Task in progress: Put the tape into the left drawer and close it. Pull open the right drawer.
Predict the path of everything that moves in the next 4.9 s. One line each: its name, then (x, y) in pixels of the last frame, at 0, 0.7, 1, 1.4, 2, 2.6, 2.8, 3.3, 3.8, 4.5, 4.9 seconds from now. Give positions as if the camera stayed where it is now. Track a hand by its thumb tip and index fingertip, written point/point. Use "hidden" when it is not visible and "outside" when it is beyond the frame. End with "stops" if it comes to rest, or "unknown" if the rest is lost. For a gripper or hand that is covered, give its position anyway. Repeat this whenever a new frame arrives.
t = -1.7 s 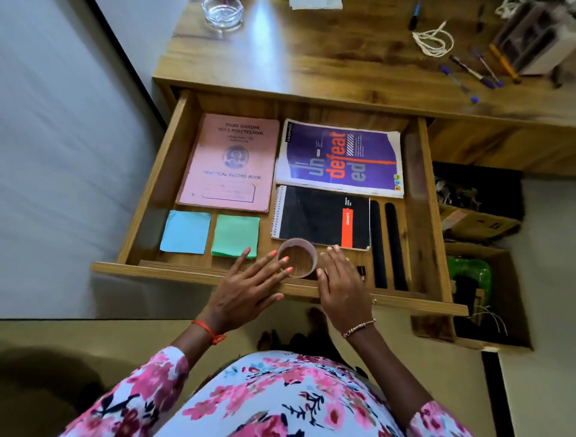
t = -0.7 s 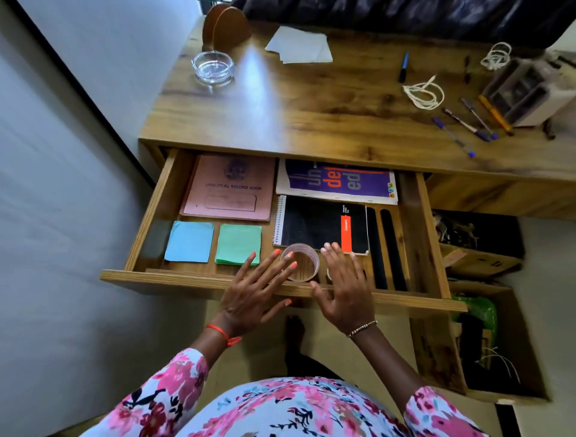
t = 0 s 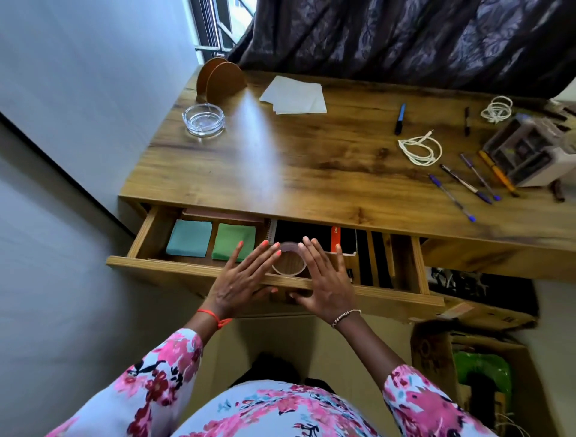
wooden drawer with notebooks: (279, 257) (280, 239) (273, 238) (284, 233) stops
plain wooden drawer: (504, 259) (504, 259) (504, 259) (504, 259) (504, 259) (504, 259) (504, 259) (504, 259) (504, 259) (509, 271) (540, 286)
left hand: (276, 282)/(277, 248) (282, 232)/(276, 197) (279, 228)/(277, 192) (279, 229)/(278, 194) (278, 231)/(281, 197) (440, 248)/(420, 219) (496, 254)/(465, 224) (533, 254)/(521, 228) (497, 272)/(503, 270) (473, 273)/(479, 267) (506, 316)/(518, 317)
right hand: (291, 298)/(303, 245) (302, 250)/(308, 211) (305, 233)/(309, 211) (306, 238)/(308, 212) (331, 240)/(308, 205) (464, 266)/(472, 230) (517, 267)/(530, 234) (547, 259)/(557, 230) (559, 285)/(551, 281) (538, 284)/(548, 279) (564, 328)/(553, 323)

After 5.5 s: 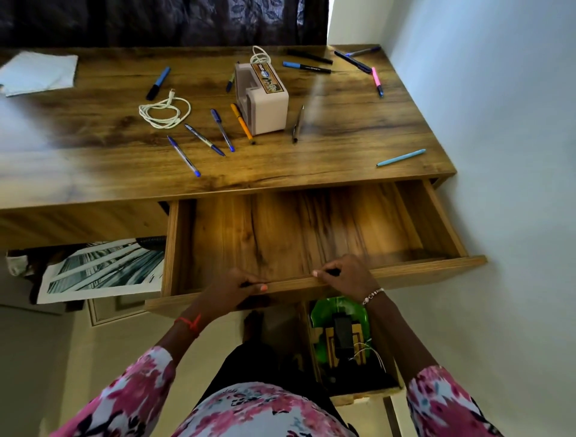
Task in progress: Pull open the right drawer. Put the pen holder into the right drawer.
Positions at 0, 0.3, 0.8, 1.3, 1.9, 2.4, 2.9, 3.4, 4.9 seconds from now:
plain wooden drawer: (311, 239) (317, 261) (315, 299) (315, 346) (326, 373) (95, 193) stops
pinkish plastic pen holder: (262, 97) (262, 97) (262, 97) (262, 97) (262, 97) (262, 97) (262, 97) (262, 97) (243, 60)
left hand: (262, 287)/(267, 280) (267, 323)/(271, 313) (273, 370)/(278, 362) (278, 425)/(280, 408) outside outside (97, 379)/(117, 360) (23, 275)/(39, 259) (92, 178)/(107, 152)
right hand: (312, 271)/(319, 272) (320, 307)/(324, 307) (326, 348)/(330, 350) (338, 393)/(339, 392) (345, 423)/outside (340, 416)/(345, 436) (348, 394)/(355, 382) (262, 290)/(272, 293) (254, 90)/(292, 72)

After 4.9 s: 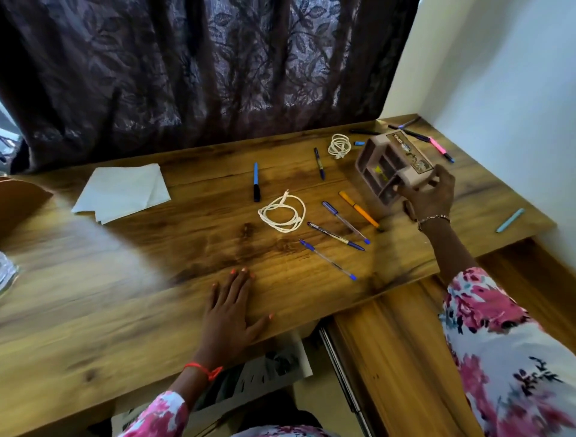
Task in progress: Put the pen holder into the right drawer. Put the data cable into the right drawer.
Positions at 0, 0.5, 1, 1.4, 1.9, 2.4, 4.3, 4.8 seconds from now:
pinkish plastic pen holder: (394, 166) (465, 272) (398, 351) (387, 339) stops
loosely coiled white cable: (282, 213) (282, 213) (282, 213) (282, 213) (282, 213) (282, 213) hidden (434, 317)
left hand: (274, 314)/(252, 273) (295, 297)/(278, 268) (296, 298)/(278, 267) (296, 298)/(278, 267) (294, 294)/(278, 264) (288, 289)/(280, 263) unknown
right hand: (397, 188)/(431, 168) (513, 282)/(493, 275) (436, 373)/(424, 370) (423, 358)/(416, 358) (417, 295)/(417, 293) (325, 244)/(326, 243) unknown

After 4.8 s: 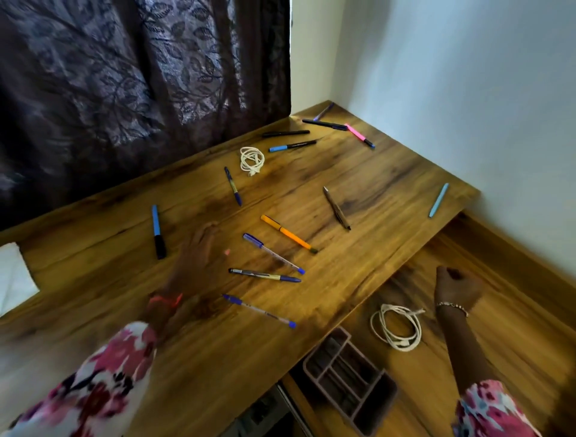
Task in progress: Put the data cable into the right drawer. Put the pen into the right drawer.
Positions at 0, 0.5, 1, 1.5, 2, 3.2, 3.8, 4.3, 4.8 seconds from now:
pinkish plastic pen holder: (349, 380) (349, 380) (349, 380) (349, 380) (349, 380) (345, 369) (338, 380) stops
tightly coiled white cable: (251, 159) (251, 159) (250, 160) (374, 207) outside outside stops
slim clear pen with blue cap: (259, 311) (259, 311) (259, 311) (259, 311) (259, 311) (259, 311) (259, 311) (250, 310) (249, 276)
dark blue and cream ballpoint pen: (265, 275) (265, 275) (265, 275) (265, 275) (265, 275) (265, 275) (265, 275) (265, 275) (248, 269)

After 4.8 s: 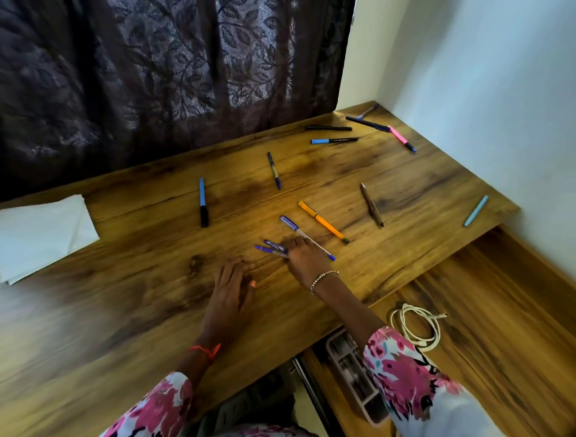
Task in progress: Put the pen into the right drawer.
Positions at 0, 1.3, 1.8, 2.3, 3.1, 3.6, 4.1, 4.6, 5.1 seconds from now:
slim clear pen with blue cap: (283, 255) (308, 210) (324, 221) (344, 233) (502, 376) (509, 384) (514, 404) (521, 407) (522, 404)
dark blue and cream ballpoint pen: (282, 249) (308, 207) (326, 219) (345, 234) (494, 379) (493, 386) (489, 401) (497, 407) (488, 404)
clear pen with wide blue cap: (308, 238) (311, 206) (328, 220) (347, 235) (484, 373) (486, 380) (470, 400) (474, 403) (474, 403)
orange pen: (323, 222) hidden hidden hidden (466, 378) (457, 379) stops
blue marker with black cap: (203, 202) (227, 188) (268, 201) (312, 215) (382, 282) (384, 289) stops
dark blue and cream ballpoint pen: (274, 170) (274, 170) (291, 199) (309, 228) (385, 273) stops
left hand: (256, 281)/(254, 268) (221, 201)/(215, 193) unknown
right hand: (289, 255)/(285, 239) (316, 214)/(321, 202) unknown

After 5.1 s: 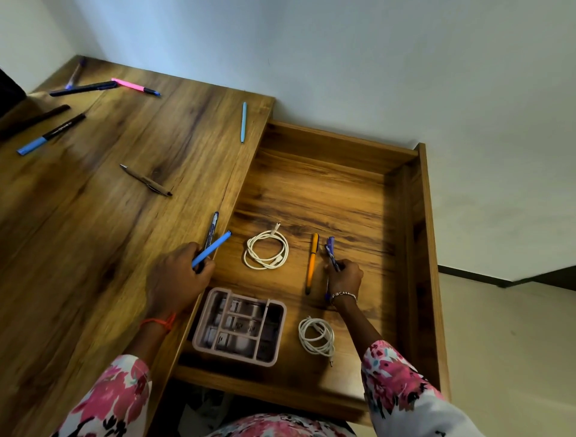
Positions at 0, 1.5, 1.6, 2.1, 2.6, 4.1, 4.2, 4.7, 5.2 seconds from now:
slim clear pen with blue cap: (332, 259) (360, 261) (360, 261) (360, 261) (360, 261) hidden hidden hidden hidden
dark blue and cream ballpoint pen: (335, 261) (358, 258) (365, 274) (365, 274) (365, 274) hidden hidden hidden hidden
blue marker with black cap: (209, 250) (212, 245) (253, 250) (288, 265) (276, 279) (266, 205) stops
dark blue and cream ballpoint pen: (211, 234) (221, 227) (263, 250) (387, 268) (377, 266) hidden hidden hidden hidden
brown metallic pen: (146, 180) (146, 180) (146, 180) (146, 180) (146, 180) (146, 180) (146, 180) (135, 169) (232, 106)
light blue pen: (243, 122) (243, 122) (243, 122) (243, 122) (243, 122) (243, 122) (243, 122) (243, 122) (238, 107)
left hand: (208, 258)/(203, 260) (219, 252)/(219, 253) (260, 259)/(263, 257) (295, 274)/(303, 275) (286, 287)/(291, 273) (162, 227)/(160, 207) (128, 214)/(114, 197) (110, 202)/(78, 186) (110, 202)/(79, 186)
right hand: (329, 262)/(331, 266) (343, 247)/(340, 249) (314, 249)/(310, 255) (386, 276)/(386, 278) (374, 265)/(375, 268) (277, 181)/(277, 177) (261, 158)/(261, 155) (135, 168)/(141, 162) (229, 114)/(241, 106)

